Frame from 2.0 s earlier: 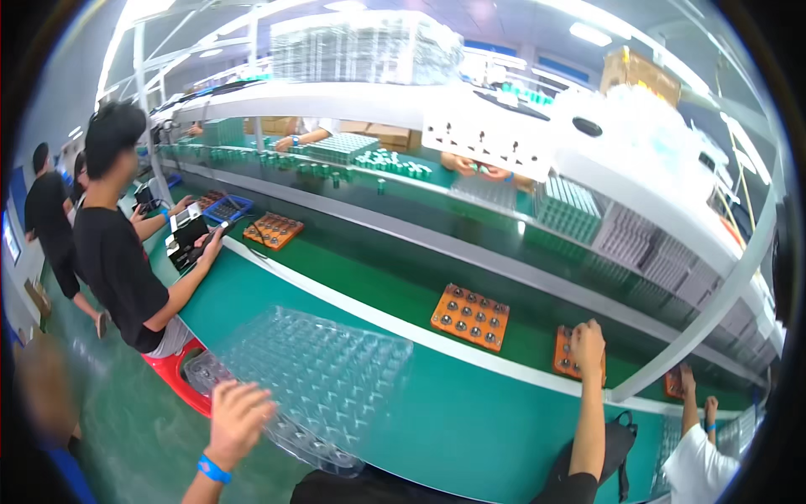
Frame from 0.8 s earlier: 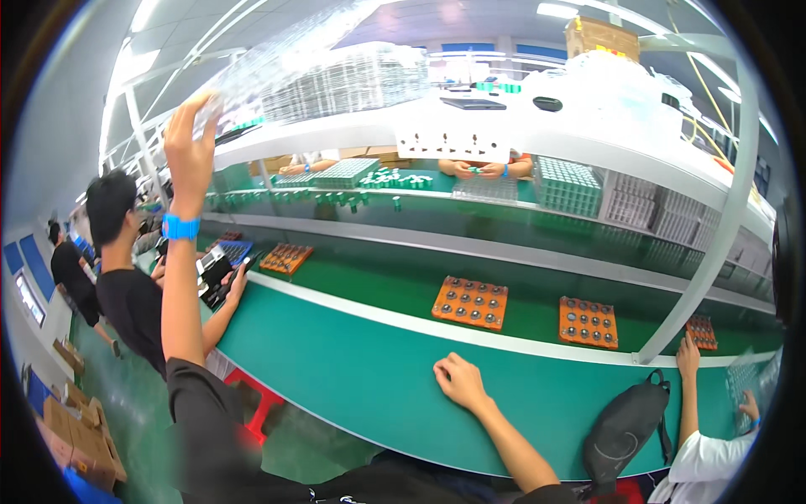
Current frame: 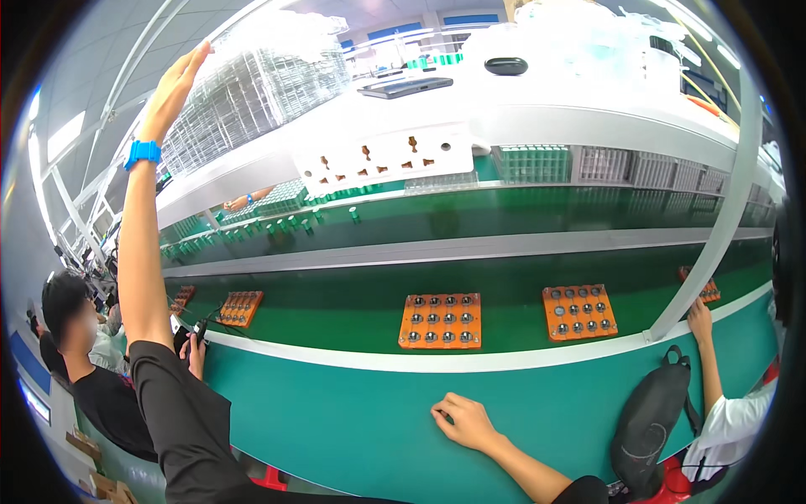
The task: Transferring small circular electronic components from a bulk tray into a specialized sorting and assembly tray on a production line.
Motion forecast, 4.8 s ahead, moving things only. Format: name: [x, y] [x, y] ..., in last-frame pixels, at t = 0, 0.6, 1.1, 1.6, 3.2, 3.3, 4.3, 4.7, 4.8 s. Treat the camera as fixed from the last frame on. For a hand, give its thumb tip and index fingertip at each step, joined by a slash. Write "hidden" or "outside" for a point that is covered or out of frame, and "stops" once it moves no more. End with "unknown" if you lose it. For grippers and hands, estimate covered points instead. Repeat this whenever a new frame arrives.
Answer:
clear plastic tray of round components: hidden hidden hidden [650, 490] outside outside outside hidden hidden
left hand: [203, 51]/[207, 50] [224, 47]/[219, 46] [283, 31]/[274, 27] unknown

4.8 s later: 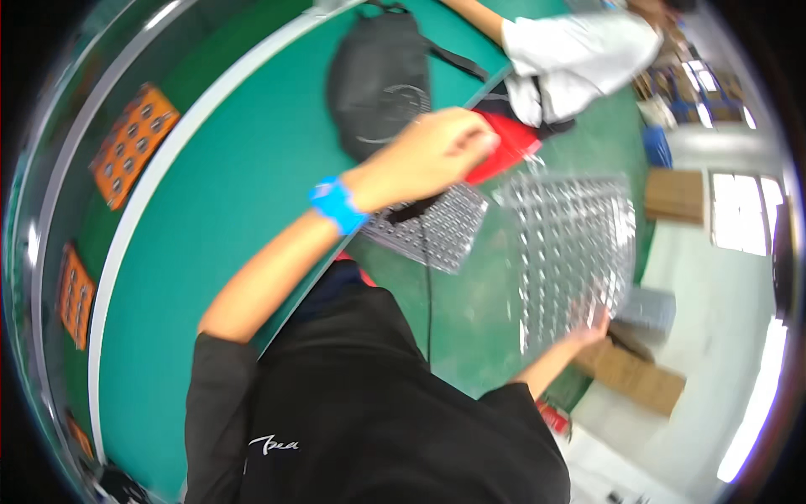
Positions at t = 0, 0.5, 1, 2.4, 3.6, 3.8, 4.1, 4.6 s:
clear plastic tray of round components: [570, 258] [503, 176] [240, 153] [204, 255] stops
small round component: hidden hidden hidden [105, 188] [87, 172] [88, 177] [85, 183] [71, 202]
small round component: hidden hidden hidden [167, 129] [129, 93] [126, 99] [123, 103] [118, 110]
left hand: [493, 142]/[477, 146] [376, 58]/[429, 85] [147, 291]/[155, 243] [150, 179]/[143, 179] [97, 170]/[96, 164] [97, 176]/[97, 169] [94, 180]/[92, 176] [86, 185]/[80, 183]
right hand: [604, 308]/[602, 291] [617, 183]/[597, 166] [292, 5]/[283, 30] [181, 127]/[170, 122] [135, 88]/[134, 86] [131, 92]/[130, 90] [128, 98]/[128, 95] [123, 108]/[125, 103]

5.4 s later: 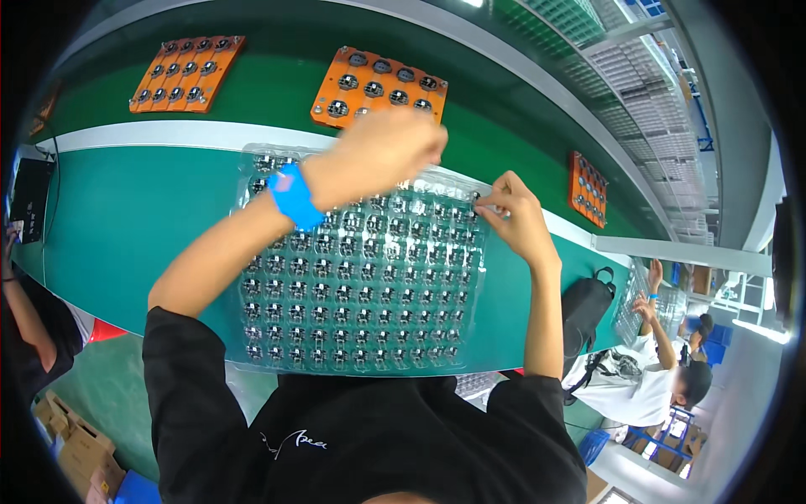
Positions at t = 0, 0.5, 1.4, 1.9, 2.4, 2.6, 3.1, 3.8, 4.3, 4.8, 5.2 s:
small round component: [435, 157] [369, 67] [349, 72] [344, 71] [320, 56] stops
small round component: [476, 200] [395, 73] [372, 75] [364, 75] [340, 62] stops
small round component: hidden hidden hidden hidden hidden [409, 185] [390, 104] [292, 58] [294, 58] [298, 50] [298, 50]
small round component: hidden hidden hidden hidden hidden hidden hidden hidden hidden [395, 192] [451, 213]
left hand: [418, 154]/[417, 145] [364, 63]/[365, 58] [345, 68]/[349, 63] [336, 72]/[337, 68] [375, 140]/[373, 127] [399, 197]/[396, 182] [371, 106]/[370, 103] [277, 60]/[284, 54] [276, 59]/[285, 54] [293, 50]/[294, 41] [472, 235]/[472, 219]
right hand: [483, 209]/[481, 201] [406, 76]/[408, 71] [376, 75]/[372, 74] [366, 76]/[366, 72] [404, 70]/[405, 69] [511, 140]/[507, 140] [538, 220]/[536, 221] [541, 221]/[538, 222] [547, 226]/[544, 227] [546, 223]/[546, 221] [503, 242]/[503, 233]

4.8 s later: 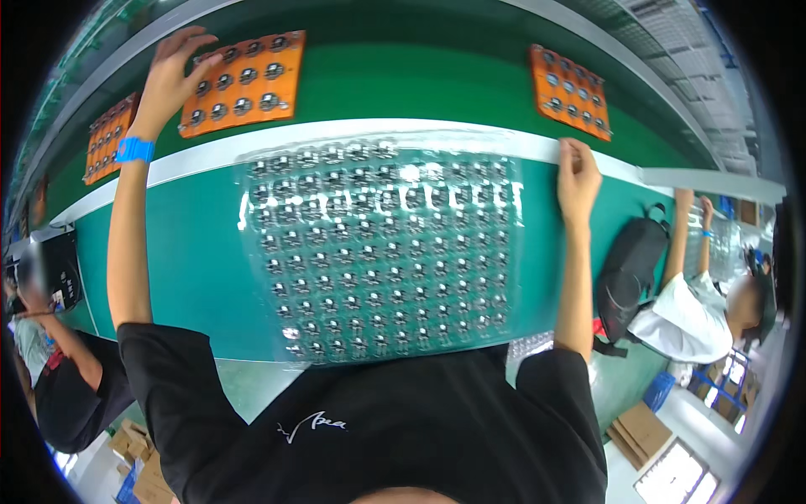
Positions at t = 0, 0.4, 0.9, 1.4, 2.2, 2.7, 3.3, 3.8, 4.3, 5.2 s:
small round component: [383, 149] [449, 157] [488, 108] [522, 67] [526, 65] [576, 91] stops
small round component: [500, 169] [502, 165] [566, 107] [550, 77] [546, 75] [596, 103] stops
small round component: hidden hidden hidden hidden hidden [448, 167] [529, 53] [504, 47] [493, 43] [469, 38]
small round component: hidden hidden hidden hidden hidden [456, 162] [533, 74] [518, 73] [508, 70] [489, 65]
left hand: [210, 56]/[208, 47] [465, 188]/[461, 168] [488, 158]/[481, 155] [533, 67]/[530, 60] [516, 63]/[509, 52] [452, 173]/[453, 162] [525, 52]/[524, 45] [505, 41]/[502, 39] [496, 40]/[491, 39] [416, 147]/[413, 132]
right hand: [564, 146]/[564, 143] [513, 182]/[512, 171] [571, 110]/[570, 105] [553, 76]/[551, 73] [534, 72]/[532, 67] [473, 168]/[473, 160] [545, 78]/[546, 75] [531, 76]/[529, 73] [522, 71]/[519, 67] [441, 166]/[443, 155]

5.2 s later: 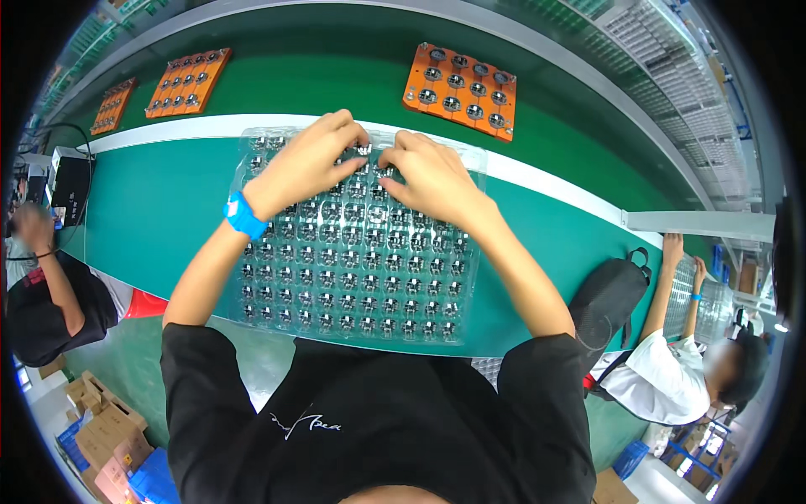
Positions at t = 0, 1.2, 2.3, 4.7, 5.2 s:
small round component: [363, 151] [411, 54] [385, 55] hidden hidden
small round component: [383, 173] [452, 64] [427, 64] hidden hidden
left hand: [360, 158]/[359, 142] [408, 52]/[409, 51] [203, 187]/[203, 186] [223, 189]/[216, 187] [193, 180]/[188, 173]
right hand: [386, 181]/[391, 170] [460, 66]/[457, 65] [408, 111]/[407, 108] [597, 399]/[597, 389] [503, 387]/[503, 372]

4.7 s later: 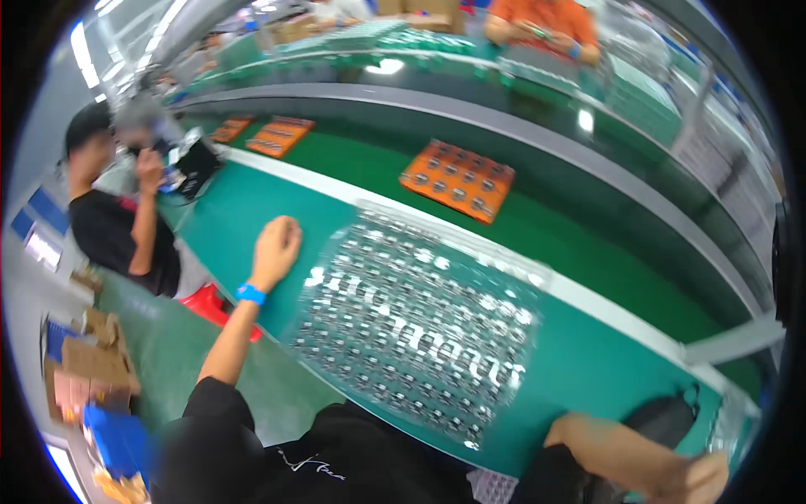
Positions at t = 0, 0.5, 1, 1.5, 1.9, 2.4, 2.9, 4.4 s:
left hand: [295, 231]/[291, 228] [277, 217]/[276, 210] [292, 223]/[291, 214] [312, 225]/[312, 215] [304, 224]/[304, 213] [326, 211]/[325, 200] [313, 206]/[303, 208] [336, 181]/[329, 188]
right hand: outside [445, 492]/[459, 474] outside/[452, 490] outside outside [416, 458]/[403, 430] [542, 257]/[549, 271] [603, 259]/[613, 247]

